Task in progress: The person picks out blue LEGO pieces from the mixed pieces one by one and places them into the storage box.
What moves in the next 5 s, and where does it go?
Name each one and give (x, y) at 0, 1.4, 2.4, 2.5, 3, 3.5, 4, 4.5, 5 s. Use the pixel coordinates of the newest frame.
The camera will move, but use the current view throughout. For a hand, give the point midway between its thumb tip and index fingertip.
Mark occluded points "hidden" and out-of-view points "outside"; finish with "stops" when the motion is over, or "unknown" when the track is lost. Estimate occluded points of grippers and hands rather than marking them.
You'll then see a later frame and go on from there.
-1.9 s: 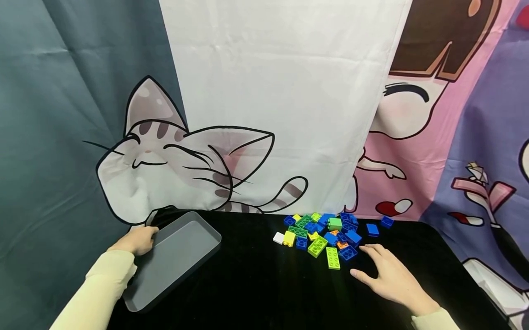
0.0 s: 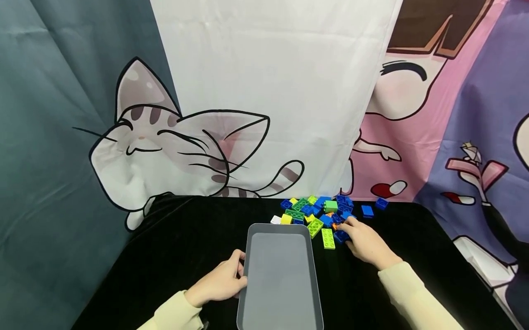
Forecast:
blue rectangular LEGO brick: (341, 236) (291, 260) (262, 272) stops
tall blue LEGO brick: (347, 215) (347, 215) (347, 215) (347, 215) (347, 215) (347, 218) (350, 216) (342, 221) (321, 237)
left hand: (246, 270) (248, 257) stops
right hand: (342, 237) (290, 264) (311, 240) (317, 236) (336, 223) (345, 222) (350, 220) (345, 224) (323, 239)

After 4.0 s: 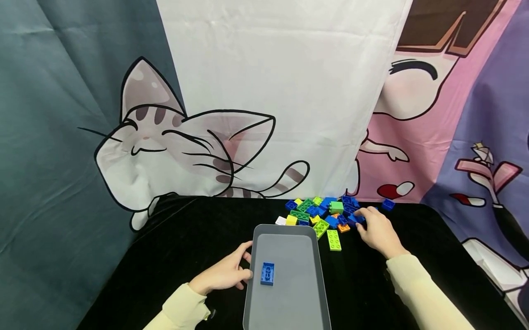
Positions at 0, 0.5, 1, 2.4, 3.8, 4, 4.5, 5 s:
tall blue LEGO brick: (357, 217) (349, 223) (328, 239) (289, 281) (287, 291) stops
right hand: (356, 221) (352, 225) (330, 241) (289, 287) (323, 246) (335, 236) (358, 221) (370, 216)

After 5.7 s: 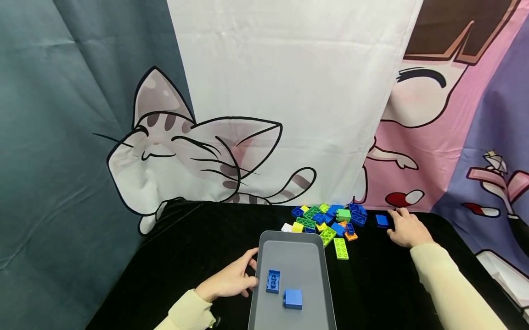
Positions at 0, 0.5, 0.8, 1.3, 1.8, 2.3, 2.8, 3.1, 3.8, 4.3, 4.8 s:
dark blue square LEGO brick: hidden (397, 218) (398, 222) (383, 219) (352, 234) (325, 273) (310, 310) stops
right hand: (391, 222) (398, 225) (399, 226) (382, 221) (344, 239) (318, 279) (305, 309) (308, 306) (322, 281) (342, 254) (355, 238)

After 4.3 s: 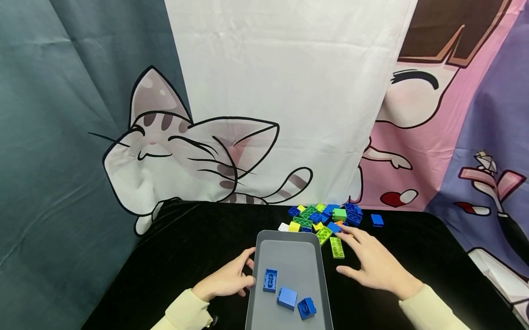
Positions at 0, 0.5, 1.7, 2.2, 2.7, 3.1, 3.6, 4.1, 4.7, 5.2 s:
blue LEGO brick: (377, 220) (377, 220) (375, 222) (371, 221) (349, 229) (325, 246) (312, 272) (303, 291) stops
right hand: (338, 252) (351, 237) (375, 224) (370, 223) (346, 232) (321, 249) (307, 276) (300, 286) (316, 262) (329, 242)

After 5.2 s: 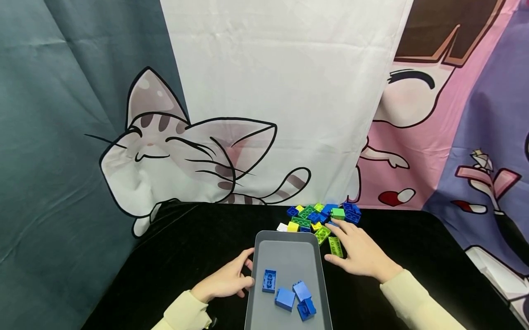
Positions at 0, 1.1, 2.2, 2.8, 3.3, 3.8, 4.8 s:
small blue LEGO brick: hidden (343, 228) (331, 249) (322, 287) (317, 311) stops
right hand: (327, 242) (339, 230) (326, 253) (317, 295) (309, 315) (314, 299) (324, 259)

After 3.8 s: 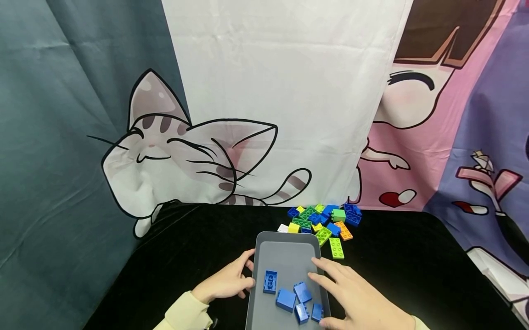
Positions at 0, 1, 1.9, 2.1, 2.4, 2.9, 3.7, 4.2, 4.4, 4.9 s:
glossy blue rectangular LEGO brick: (354, 219) (354, 219) (354, 220) (354, 220) (354, 220) (353, 218) (343, 224) (314, 254) (304, 271) (292, 296)
right hand: (314, 300) (325, 260) (341, 229) (346, 226) (353, 224) (355, 223) (346, 229) (317, 262) (308, 279) (292, 303)

